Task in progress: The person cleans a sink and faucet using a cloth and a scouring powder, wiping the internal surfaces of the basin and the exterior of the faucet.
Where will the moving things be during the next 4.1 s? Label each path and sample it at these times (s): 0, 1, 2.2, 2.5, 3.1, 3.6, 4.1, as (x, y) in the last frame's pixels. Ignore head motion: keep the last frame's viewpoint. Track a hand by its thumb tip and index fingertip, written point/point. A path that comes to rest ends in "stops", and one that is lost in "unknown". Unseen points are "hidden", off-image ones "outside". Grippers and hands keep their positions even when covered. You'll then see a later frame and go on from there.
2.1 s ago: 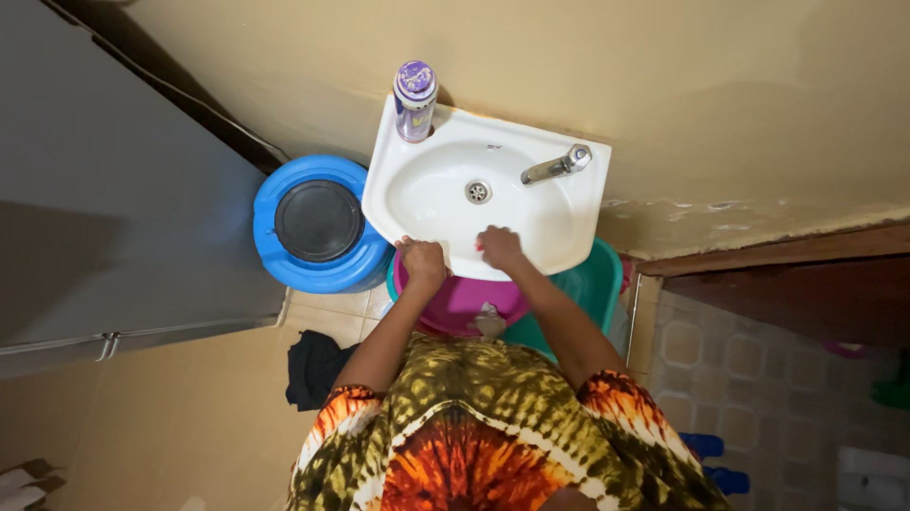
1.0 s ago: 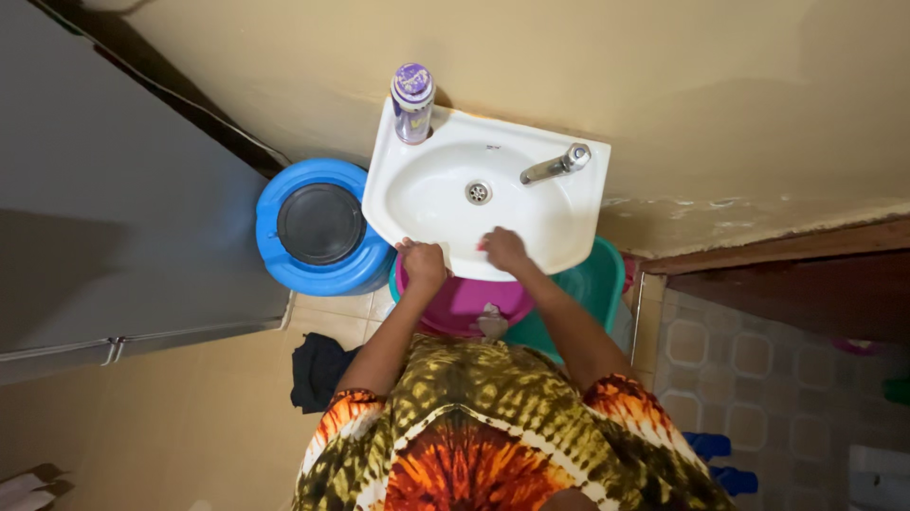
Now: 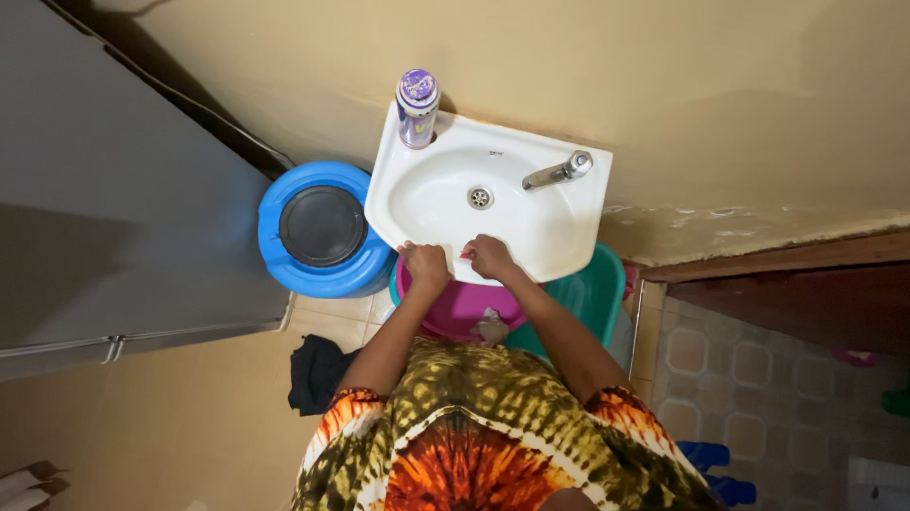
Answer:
small red cloth: (466, 255) hidden (533, 264) (562, 253) (565, 258) (538, 273) (557, 266)
right hand: (472, 256)/(466, 254) (526, 256)/(524, 253) (544, 274)/(532, 265) (565, 258)/(562, 251) (568, 262)/(563, 258) (542, 283)/(539, 274) (561, 271)/(557, 263)

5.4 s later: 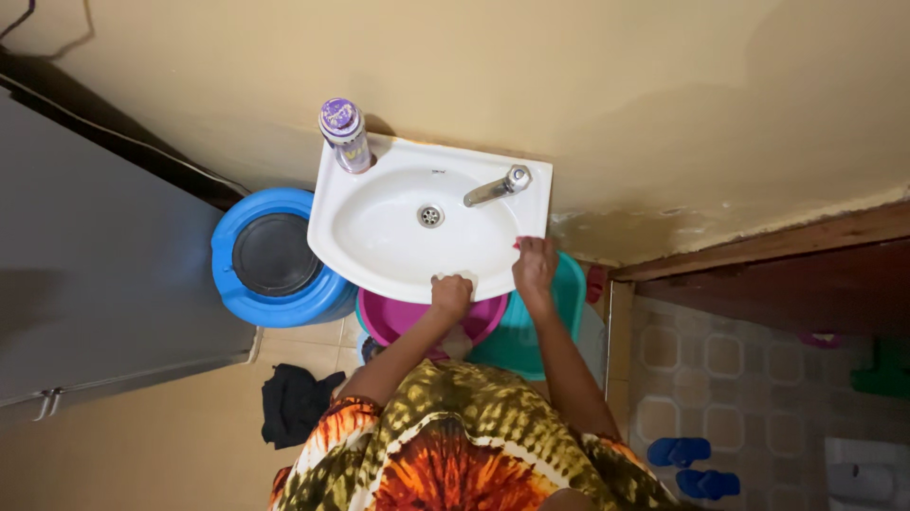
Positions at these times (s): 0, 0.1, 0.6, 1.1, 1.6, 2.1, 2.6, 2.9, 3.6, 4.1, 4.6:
small red cloth: (518, 246) (516, 248) (520, 230) (521, 217) (492, 280) (504, 276) (507, 276) (507, 278) (497, 284) (504, 283) (514, 276)
right hand: (524, 252)/(518, 244) (523, 252)/(518, 244) (525, 237)/(520, 233) (528, 224)/(523, 216) (499, 287)/(495, 278) (508, 284)/(504, 276) (514, 277)/(507, 275) (512, 283)/(504, 282) (504, 287)/(500, 284) (512, 283)/(506, 283) (519, 277)/(513, 275)

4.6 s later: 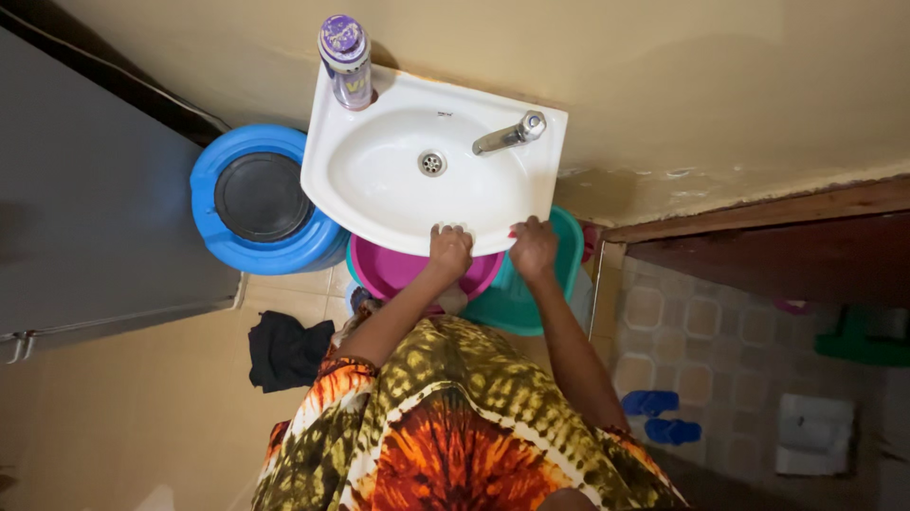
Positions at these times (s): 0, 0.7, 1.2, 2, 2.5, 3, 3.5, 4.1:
small red cloth: (513, 234) (483, 247) (489, 243) (524, 229) (492, 241) (523, 211) (525, 210) (529, 189)
right hand: (518, 235)/(512, 233) (491, 251)/(486, 247) (496, 246)/(491, 241) (526, 231)/(522, 229) (498, 246)/(492, 241) (530, 215)/(524, 210) (533, 215)/(524, 208) (536, 195)/(528, 189)

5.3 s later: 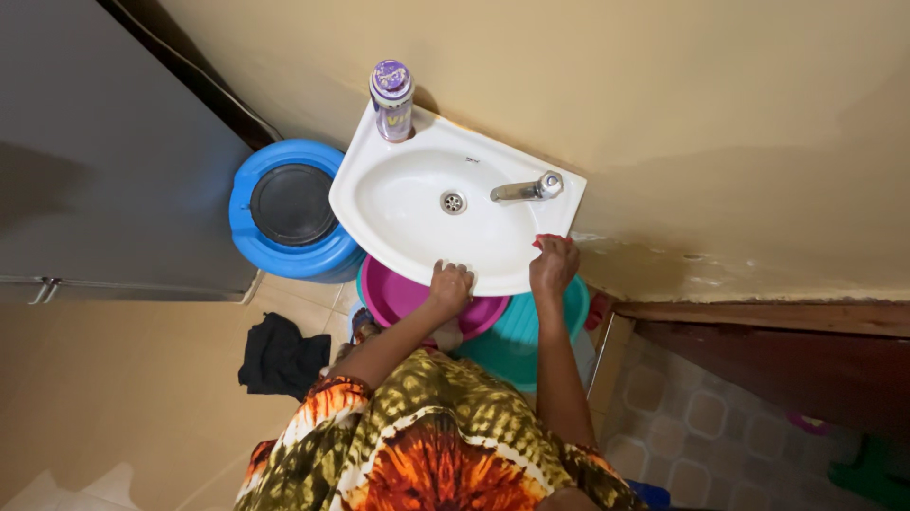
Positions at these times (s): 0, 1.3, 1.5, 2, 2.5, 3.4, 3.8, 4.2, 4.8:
small red cloth: (539, 243) (558, 201) (546, 212) (557, 207) (539, 246) (545, 221) (539, 212) (545, 228) (545, 235)
right hand: (544, 245)/(537, 241) (559, 202)/(559, 194) (549, 214)/(546, 207) (554, 219)/(548, 208) (536, 252)/(532, 248) (547, 223)/(544, 218) (539, 219)/(534, 209) (546, 232)/(543, 226) (545, 239)/(542, 232)

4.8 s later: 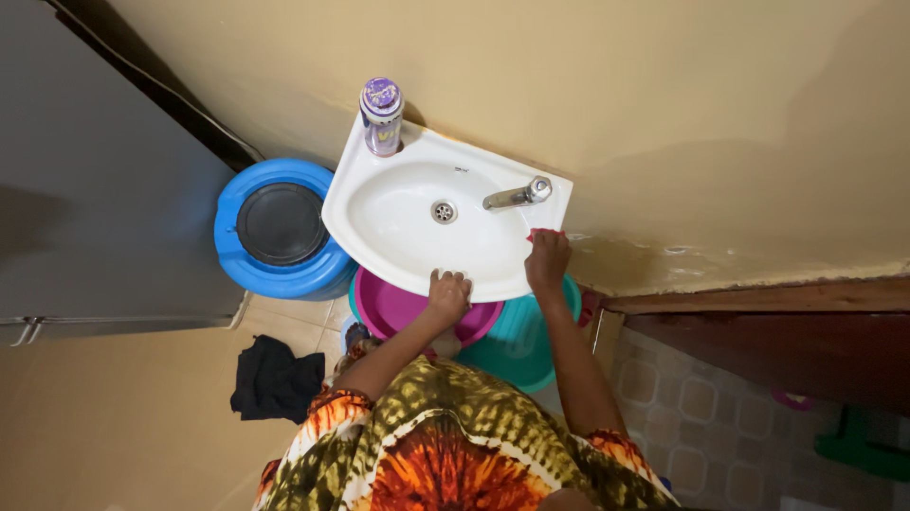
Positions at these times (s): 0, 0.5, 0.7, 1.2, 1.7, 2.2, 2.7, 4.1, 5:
small red cloth: (536, 236) (540, 230) (537, 229) (541, 233) (539, 227) (538, 217) (534, 233) (526, 224) (531, 249)
right hand: (537, 240)/(533, 233) (541, 236)/(535, 230) (542, 238)/(536, 229) (542, 240)/(538, 230) (538, 233)/(535, 228) (543, 221)/(539, 212) (538, 235)/(534, 231) (526, 230)/(522, 225) (535, 253)/(531, 247)

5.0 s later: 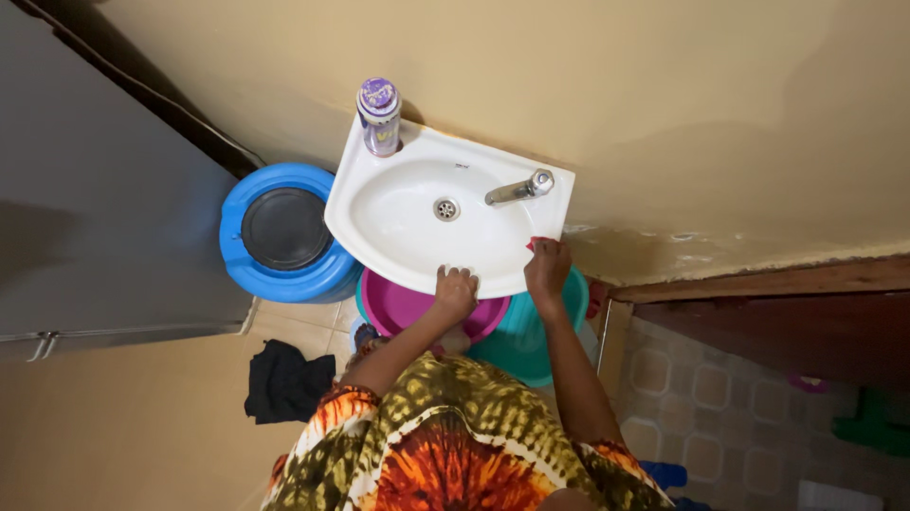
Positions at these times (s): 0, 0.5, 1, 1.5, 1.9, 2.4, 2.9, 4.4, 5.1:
small red cloth: (533, 244) (527, 264) (529, 259) (522, 271) (526, 274) (522, 275) (518, 280) (546, 248) (541, 238)
right hand: (537, 247)/(532, 242) (534, 269)/(528, 263) (532, 262)/(528, 258) (522, 274)/(521, 271) (530, 274)/(527, 274) (527, 277)/(521, 276) (520, 287)/(516, 282) (547, 254)/(545, 249) (545, 243)/(541, 235)

